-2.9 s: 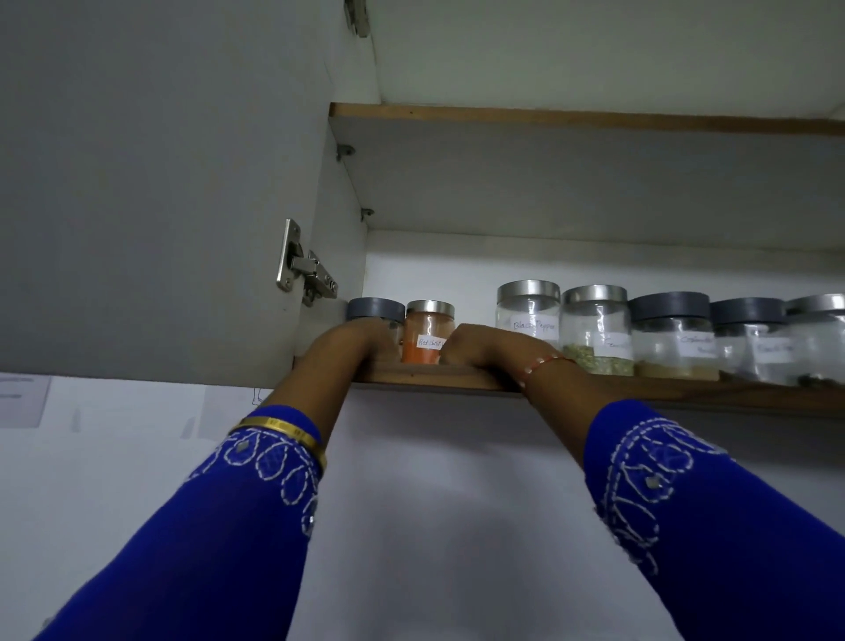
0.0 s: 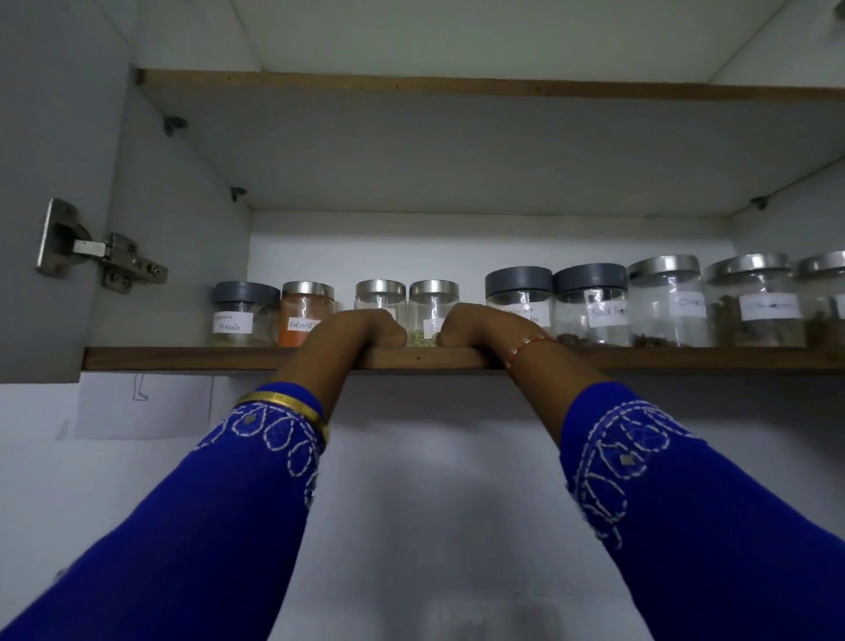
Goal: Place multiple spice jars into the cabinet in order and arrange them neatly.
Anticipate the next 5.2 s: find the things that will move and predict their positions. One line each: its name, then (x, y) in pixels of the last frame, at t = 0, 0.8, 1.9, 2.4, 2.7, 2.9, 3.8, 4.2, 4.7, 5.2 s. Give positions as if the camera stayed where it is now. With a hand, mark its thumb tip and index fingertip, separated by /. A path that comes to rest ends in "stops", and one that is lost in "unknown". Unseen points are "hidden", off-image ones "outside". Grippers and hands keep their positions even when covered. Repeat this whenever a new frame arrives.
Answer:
grey-lidded jar of coriander powder: (519, 304) (519, 304) (517, 309) (509, 313) (505, 315) stops
grey-lidded jar of black pepper: (591, 307) (591, 307) (571, 309) (564, 313) (560, 315) stops
left hand: (393, 348)/(390, 360) (516, 336)/(492, 351) (558, 361)/(548, 378) unknown
right hand: (443, 343)/(450, 351) (577, 338)/(566, 351) (599, 349)/(591, 355) unknown

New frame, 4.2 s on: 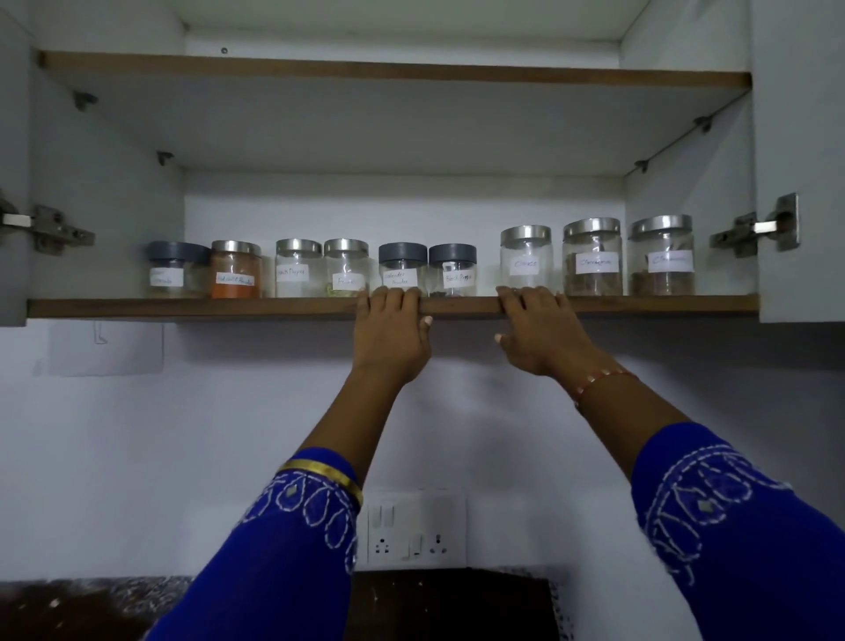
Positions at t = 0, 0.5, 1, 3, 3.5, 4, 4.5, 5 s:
steel-lidded jar of cinnamon: (593, 258) (593, 258) (593, 258) (565, 266) stops
steel-lidded jar of cinnamon: (663, 256) (663, 256) (663, 256) (663, 256) (663, 256) (664, 258) (646, 260) (627, 263)
left hand: (425, 314)/(416, 291) (428, 313)/(410, 296) (541, 289)/(511, 303) (541, 289)/(529, 300) (575, 275)/(565, 291) (631, 289)/(633, 279) (649, 284)/(636, 290) (634, 291)/(624, 298)
right hand: (494, 333)/(501, 283) (510, 330)/(507, 283) (607, 291)/(612, 300) (576, 298)/(577, 297) (628, 276)/(632, 307) (680, 282)/(672, 277) (653, 286)/(646, 287) (644, 299)/(643, 295)

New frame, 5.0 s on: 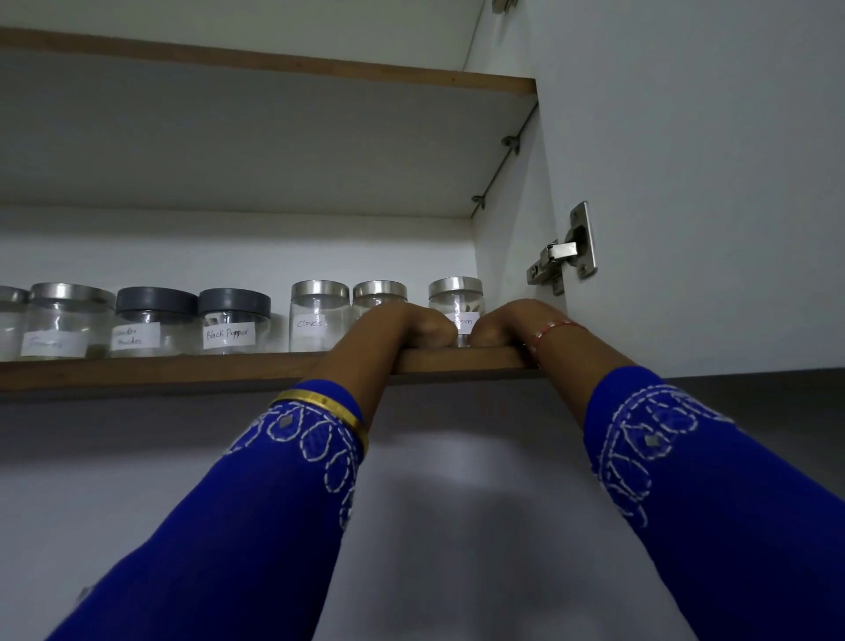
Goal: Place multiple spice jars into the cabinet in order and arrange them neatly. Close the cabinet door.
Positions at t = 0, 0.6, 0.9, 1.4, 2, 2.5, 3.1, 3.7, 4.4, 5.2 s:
left hand: (446, 345)/(446, 354) (428, 331)/(421, 339) (426, 321)/(414, 333) (382, 382)/(391, 342) outside unknown
right hand: (463, 355)/(474, 350) (465, 325)/(475, 327) (473, 316)/(493, 346) (445, 385)/(464, 337) outside/(74, 338) outside unknown

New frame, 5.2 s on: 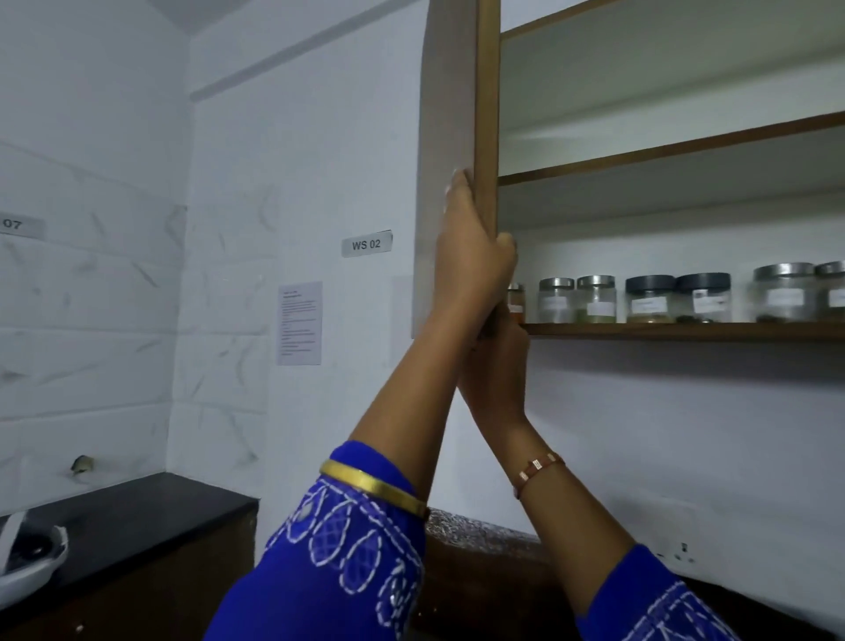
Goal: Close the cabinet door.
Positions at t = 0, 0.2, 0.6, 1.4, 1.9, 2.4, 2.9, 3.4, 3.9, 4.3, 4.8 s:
wooden cabinet door with white inside: (457, 152) (501, 152) (547, 174) (536, 214) (524, 230) (518, 249) (530, 228) stops
left hand: (499, 236)/(459, 162) (584, 267)/(534, 193) (677, 287)/(617, 217) (638, 325)/(633, 280) (635, 329)/(631, 287) (635, 332)/(629, 291) (743, 335)/(741, 290) outside unknown

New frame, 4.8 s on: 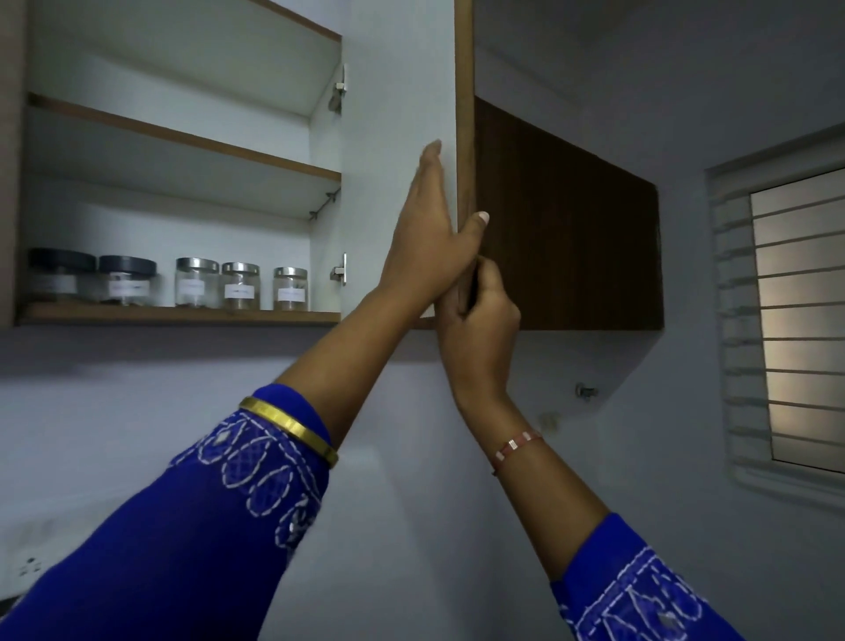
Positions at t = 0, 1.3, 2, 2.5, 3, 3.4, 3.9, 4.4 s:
wooden cabinet door with white inside: (407, 152) (94, 137) (70, 172) (84, 188) (77, 200) (80, 202) (55, 215) (55, 215)
left hand: (487, 208)/(435, 137) (42, 225)/(41, 182) outside/(9, 232) outside (2, 329)/outside (3, 332)/outside outside (4, 338)/outside
right hand: (447, 267)/(450, 260) (57, 327)/(79, 268) (56, 344)/(64, 293) (66, 339)/(63, 295) (66, 339)/(64, 295) (66, 336)/(65, 295) (41, 333)/(44, 281) (22, 353)/(45, 290)

